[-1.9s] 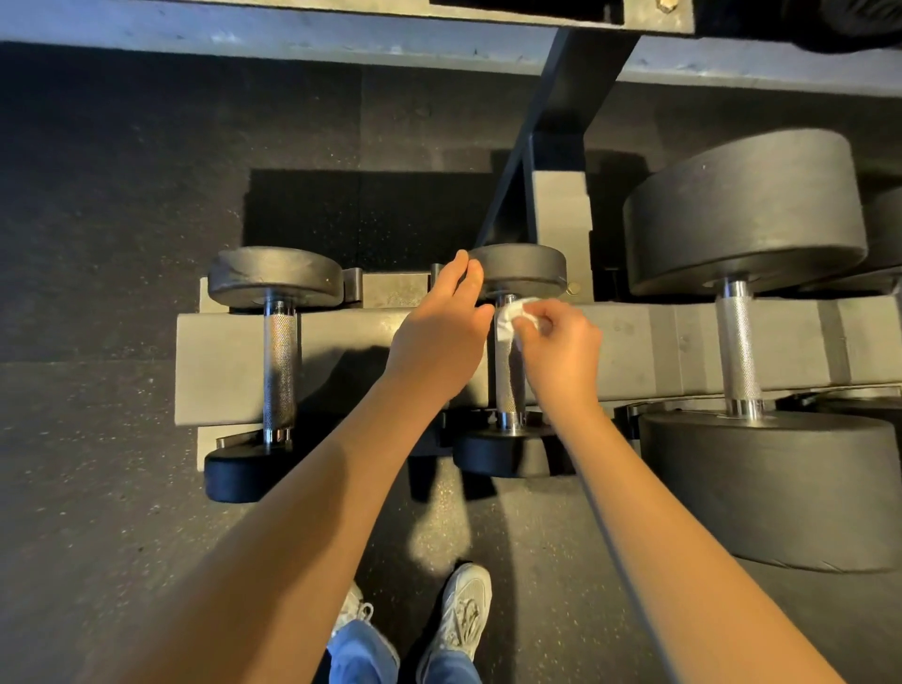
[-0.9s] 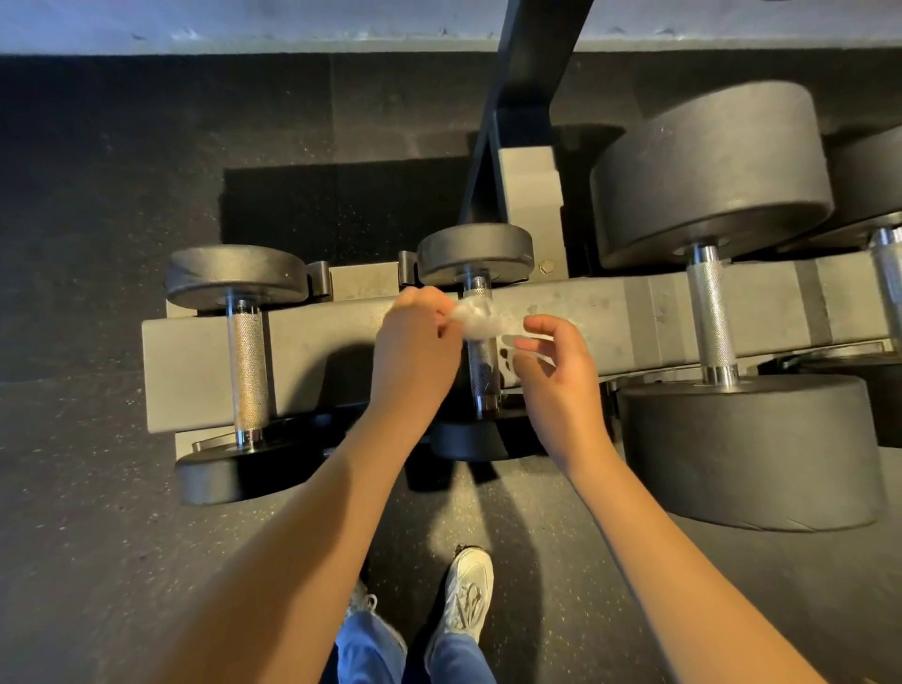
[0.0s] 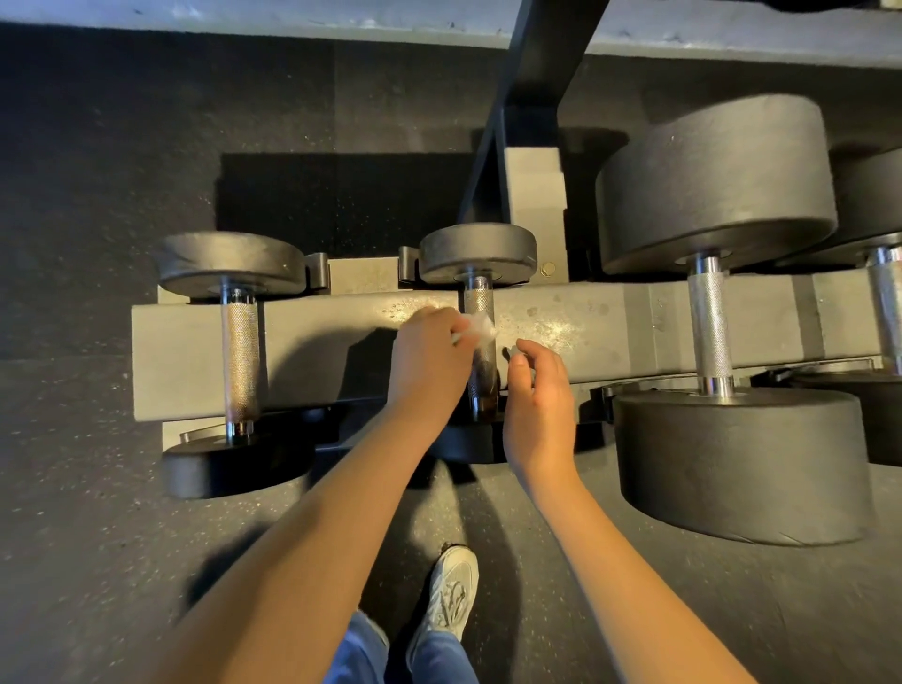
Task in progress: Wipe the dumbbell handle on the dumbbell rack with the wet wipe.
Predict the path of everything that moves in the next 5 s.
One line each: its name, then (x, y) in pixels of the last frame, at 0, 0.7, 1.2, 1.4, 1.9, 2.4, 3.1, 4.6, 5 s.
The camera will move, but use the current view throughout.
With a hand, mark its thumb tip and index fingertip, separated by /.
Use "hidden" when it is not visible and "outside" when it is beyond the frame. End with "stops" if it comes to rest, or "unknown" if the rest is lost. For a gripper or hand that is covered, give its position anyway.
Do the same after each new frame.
white wet wipe: (479, 329) (470, 314) (480, 338) (475, 338) (473, 337) (471, 341) (473, 367) (480, 342) (504, 308)
left hand: (466, 320)/(469, 330) (463, 305)/(469, 313) (467, 324)/(472, 337) (463, 326)/(470, 330) (461, 329)/(468, 350) (461, 335)/(467, 356) (467, 373)/(465, 397) (464, 328)/(467, 325) (473, 282)/(484, 263)
right hand: (521, 353)/(517, 335) (525, 354)/(518, 337) (525, 356)/(514, 340) (522, 357)/(514, 343) (522, 357)/(514, 343) (523, 355)/(514, 344) (525, 360)/(512, 348) (504, 362)/(494, 344) (521, 307)/(516, 293)

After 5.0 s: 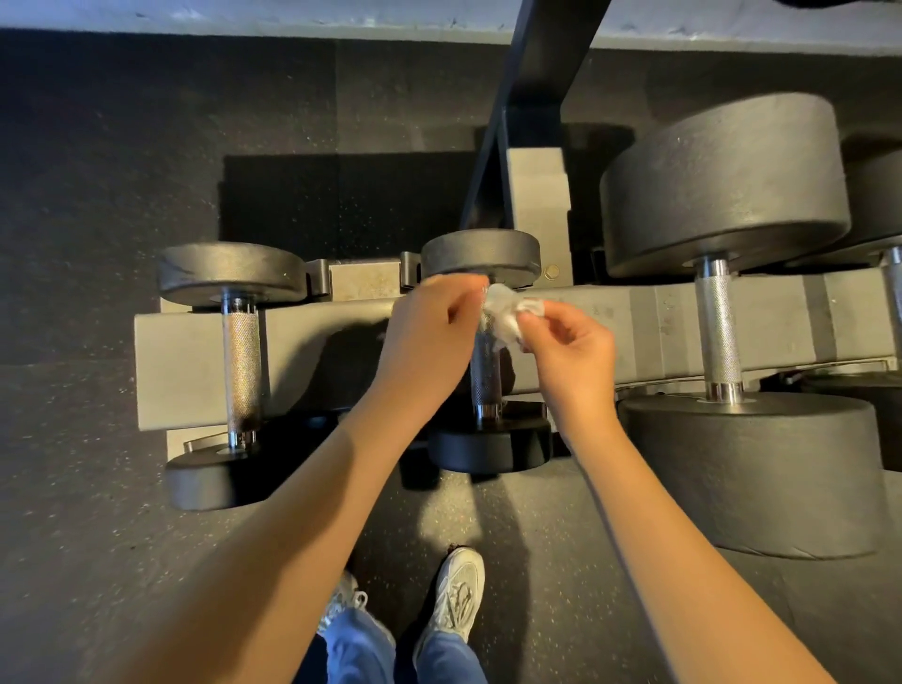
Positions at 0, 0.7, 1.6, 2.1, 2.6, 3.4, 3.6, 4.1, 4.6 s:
white wet wipe: (506, 315) (489, 314) (498, 323) (487, 310) (493, 313) (499, 356) (491, 372) (484, 326) (489, 321)
left hand: (474, 290)/(486, 270) (449, 270)/(459, 222) (450, 289)/(461, 228) (455, 297)/(460, 234) (450, 296)/(456, 236) (453, 303)/(457, 245) (450, 305)/(456, 248) (445, 306)/(454, 240) (440, 309)/(455, 237)
right hand: (524, 314)/(518, 299) (486, 315)/(482, 310) (491, 326)/(503, 308) (485, 312)/(475, 302) (492, 308)/(486, 310) (491, 358)/(499, 347) (484, 368)/(500, 390) (485, 321)/(491, 314) (492, 315)/(500, 305)

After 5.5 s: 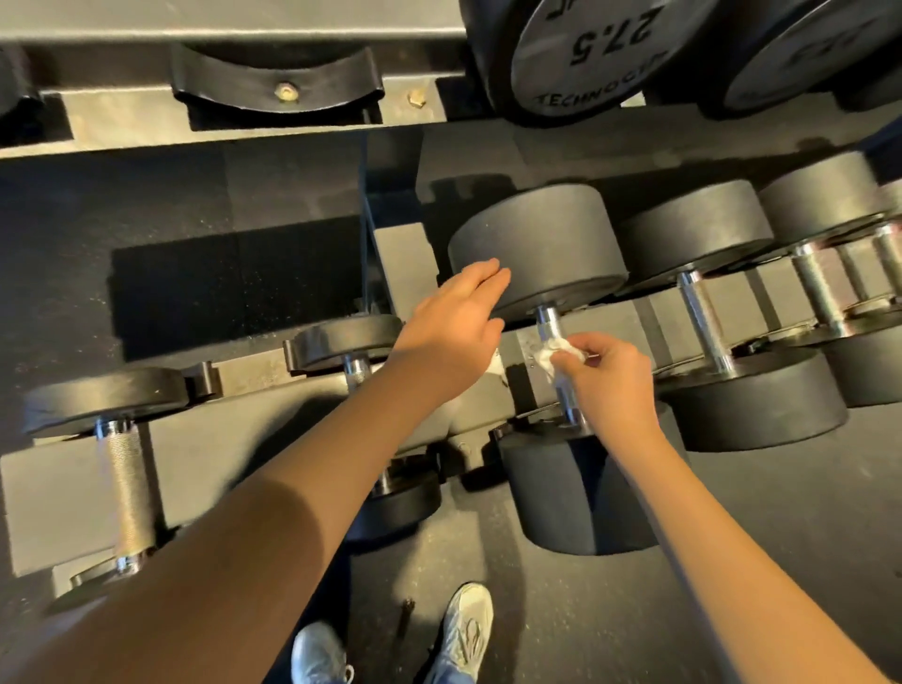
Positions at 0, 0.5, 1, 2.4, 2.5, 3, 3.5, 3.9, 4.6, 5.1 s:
white wet wipe: (555, 354) (558, 317) (560, 345) (557, 331) (556, 342) (560, 343) (570, 372) (587, 401) (556, 327) (558, 338)
left hand: (496, 306)/(504, 252) (520, 308)/(531, 250) (520, 310)/(527, 252) (516, 314)/(527, 252) (516, 314)/(527, 252) (516, 314)/(526, 251) (514, 314)/(527, 252) (513, 315)/(525, 257) (509, 315)/(522, 260) (516, 307)/(525, 249)
right hand: (561, 348)/(561, 337) (567, 306)/(565, 308) (566, 341)/(577, 360) (564, 322)/(562, 312) (564, 331)/(560, 325) (563, 335)/(566, 343) (576, 372)/(576, 367) (590, 398)/(590, 389) (566, 318)/(562, 313) (570, 332)/(563, 334)

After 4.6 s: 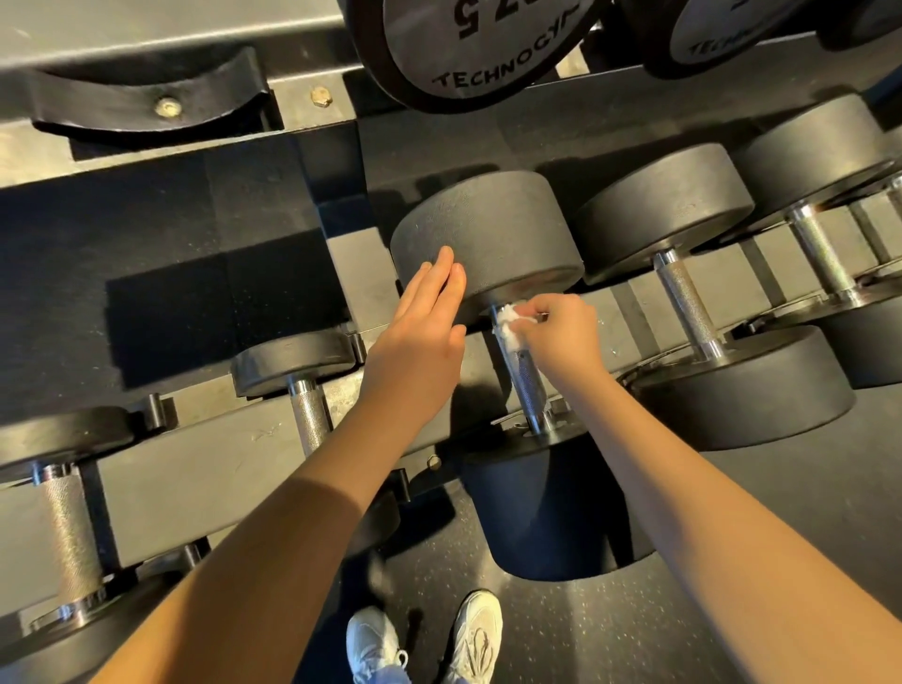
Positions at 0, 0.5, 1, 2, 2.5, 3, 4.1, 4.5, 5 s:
white wet wipe: (512, 327) (514, 339) (534, 365) (500, 340) (507, 344) (520, 364) (537, 396) (531, 359) (514, 343)
left hand: (446, 321)/(453, 260) (451, 312)/(454, 248) (540, 368)/(533, 325) (498, 339)/(495, 348) (504, 340)/(509, 354) (511, 358)/(511, 359) (529, 400)/(533, 419) (531, 352)/(531, 343) (484, 300)/(486, 262)
right hand: (520, 317)/(517, 311) (526, 331)/(518, 334) (538, 362)/(532, 348) (576, 365)/(558, 371) (578, 365)/(563, 388) (581, 366)/(576, 403) (583, 367)/(569, 397) (541, 353)/(528, 348) (520, 340)/(521, 342)

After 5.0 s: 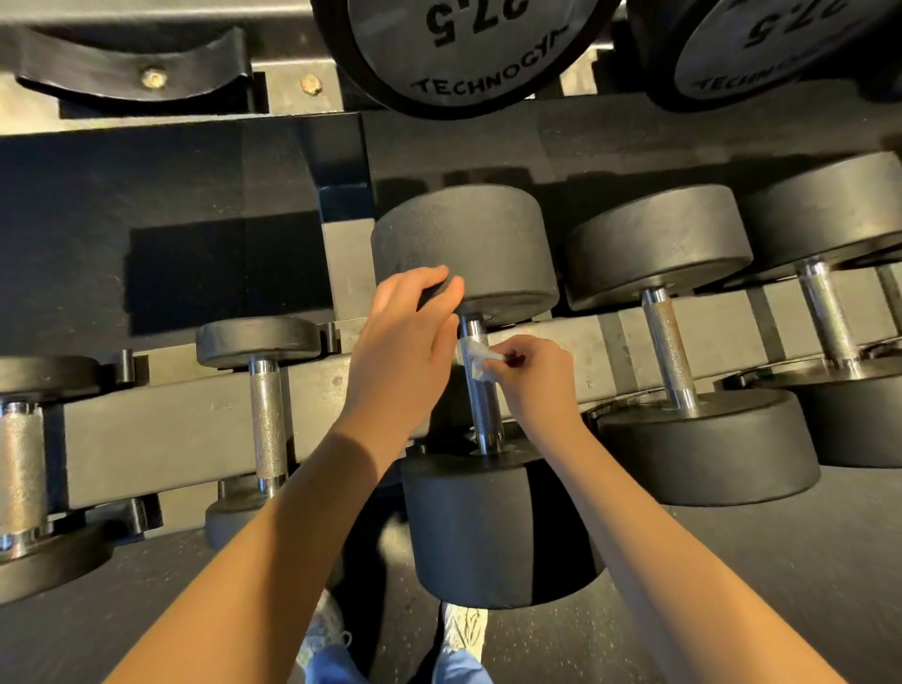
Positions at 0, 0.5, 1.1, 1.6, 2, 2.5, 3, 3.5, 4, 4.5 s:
white wet wipe: (478, 358) (476, 333) (485, 402) (483, 425) (480, 384) (478, 360) (498, 402) (666, 202) outside outside
left hand: (441, 313)/(451, 275) (446, 319)/(455, 278) (445, 318)/(453, 272) (444, 319)/(453, 276) (444, 318)/(453, 276) (446, 318)/(453, 271) (455, 320)/(453, 262) (388, 106)/(362, 54) outside outside
right hand: (484, 357)/(484, 359) (476, 336)/(478, 340) (481, 413)/(494, 406) (487, 433)/(498, 430) (488, 390)/(483, 390) (485, 370)/(485, 374) (499, 411)/(507, 414) (658, 215)/(665, 209) outside outside

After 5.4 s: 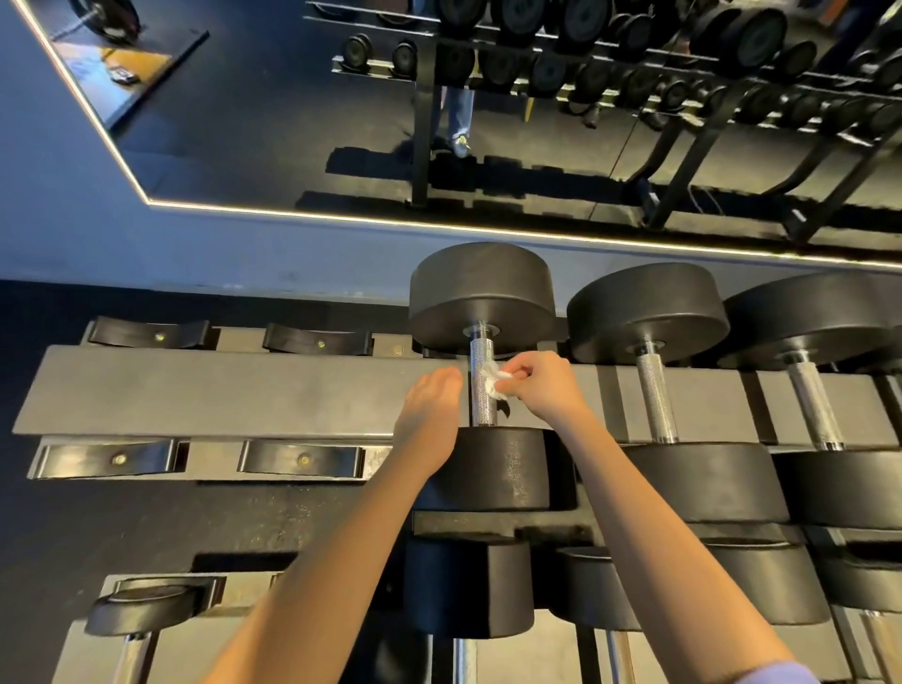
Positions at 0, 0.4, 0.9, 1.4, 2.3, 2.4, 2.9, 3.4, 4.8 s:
white wet wipe: (493, 379) (486, 346) (484, 354) (485, 369) (486, 349) (486, 347) (482, 375) (483, 350) (480, 395)
right hand: (503, 386)/(498, 383) (496, 351)/(496, 360) (492, 363)/(492, 373) (493, 373)/(490, 372) (496, 351)/(491, 352) (497, 347)/(491, 348) (489, 378)/(491, 378) (494, 356)/(489, 354) (488, 401)/(488, 398)

